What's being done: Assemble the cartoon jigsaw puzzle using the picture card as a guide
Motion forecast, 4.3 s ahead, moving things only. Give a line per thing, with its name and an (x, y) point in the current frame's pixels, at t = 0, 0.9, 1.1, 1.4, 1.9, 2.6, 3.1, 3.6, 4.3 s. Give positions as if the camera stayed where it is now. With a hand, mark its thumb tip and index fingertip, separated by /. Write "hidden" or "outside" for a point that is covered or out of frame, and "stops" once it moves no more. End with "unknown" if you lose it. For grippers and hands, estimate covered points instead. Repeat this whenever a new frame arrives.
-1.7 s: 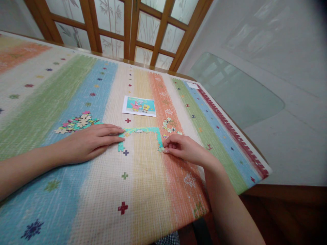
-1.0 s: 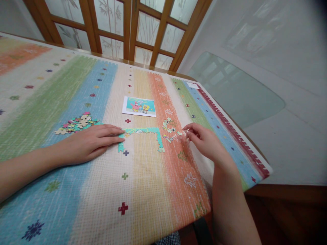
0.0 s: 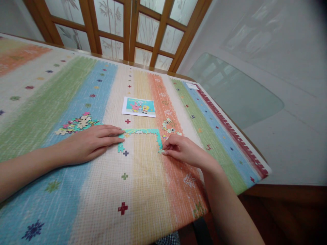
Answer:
green patterned jigsaw piece: (161, 151) (167, 145) (188, 126) (184, 127) (179, 129) stops
pale green jigsaw piece: (179, 133) (179, 133) (179, 133) (179, 133) (179, 134) (179, 135) (163, 153) stops
right hand: (164, 151)/(164, 152) (170, 145)/(169, 144) (189, 128)/(189, 126) (186, 128)/(184, 128) (182, 135)/(181, 135) (180, 135)/(182, 136) (164, 151)/(164, 153) (162, 149)/(163, 151) (163, 153)/(164, 152)

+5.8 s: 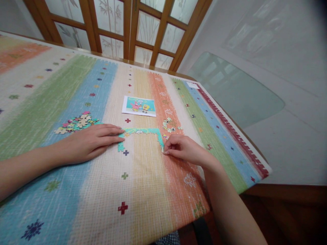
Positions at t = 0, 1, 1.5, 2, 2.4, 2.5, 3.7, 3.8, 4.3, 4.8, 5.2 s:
pale green jigsaw piece: (163, 151) (166, 147) (175, 123) hidden hidden hidden hidden hidden hidden hidden hidden
yellow-green jigsaw piece: hidden (169, 120) (169, 120) (169, 119) (170, 120) (173, 119) (172, 134) (172, 133) (173, 127) (171, 130) (187, 123)
right hand: (165, 152)/(166, 154) (166, 146)/(171, 146) (177, 120)/(176, 121) (169, 119)/(170, 120) (169, 119)/(174, 120) (172, 119)/(174, 117) (173, 134)/(168, 131) (174, 132)/(168, 127) (176, 127)/(174, 125) (173, 130)/(171, 125) (188, 121)/(188, 119)

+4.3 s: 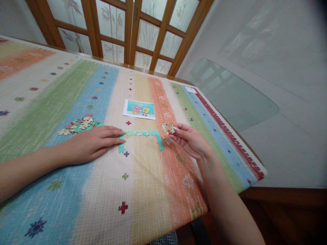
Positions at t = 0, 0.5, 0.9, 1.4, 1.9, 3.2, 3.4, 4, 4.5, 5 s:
yellow-green jigsaw piece: (172, 129) (170, 132) (185, 125) (175, 126) hidden (174, 127) stops
turquoise and cream edge piece: hidden hidden (164, 128) (164, 128) (164, 128) (167, 142) (168, 142) (169, 147) (170, 149) (169, 150)
right hand: (174, 130)/(173, 128) (172, 132)/(170, 128) (186, 124)/(186, 122) (174, 126)/(172, 124) (166, 129)/(162, 126) (168, 141)/(166, 139) (169, 141)/(166, 140) (171, 146)/(168, 143) (171, 146)/(168, 143) (169, 149)/(169, 148)

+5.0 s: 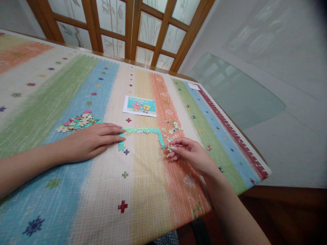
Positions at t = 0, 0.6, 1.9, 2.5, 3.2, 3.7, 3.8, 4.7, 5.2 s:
turquoise and cream edge piece: (170, 148) (164, 152) (165, 154) (164, 154) (164, 156) (164, 157) (164, 157) (161, 154) (161, 152)
left hand: (110, 143)/(125, 141) (111, 143)/(125, 141) (110, 143)/(125, 140) (111, 143)/(125, 141) (136, 155)/(150, 151) (157, 159)/(167, 149) (156, 159)/(166, 150) (153, 148)/(156, 136) (150, 149)/(160, 142)
right hand: (171, 148)/(170, 147) (165, 152)/(165, 151) (167, 155)/(166, 155) (167, 154)/(164, 153) (166, 158)/(165, 155) (168, 159)/(167, 157) (168, 160)/(167, 158) (164, 156)/(163, 153) (164, 154)/(162, 151)

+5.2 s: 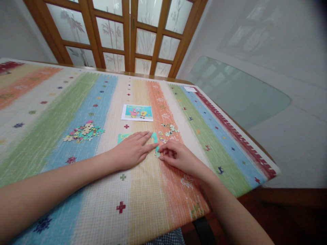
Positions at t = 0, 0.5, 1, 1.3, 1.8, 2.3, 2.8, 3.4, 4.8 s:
right hand: (161, 157)/(159, 153) (164, 160)/(156, 159) (163, 161)/(156, 158) (163, 163)/(157, 160) (166, 166)/(157, 158) (170, 154)/(162, 146) (181, 128)/(175, 125) (182, 128)/(176, 126) (179, 134)/(180, 134)

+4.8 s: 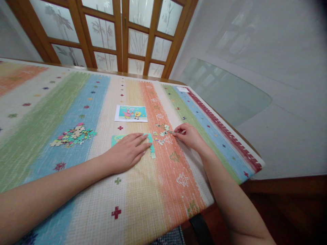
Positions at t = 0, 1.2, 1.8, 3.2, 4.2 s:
green and cream jigsaw piece: (172, 133) (165, 138) (150, 156) stops
right hand: (174, 134)/(175, 133) (166, 138)/(165, 138) (153, 154)/(151, 156) (152, 158)/(149, 155) (151, 160)/(149, 154)

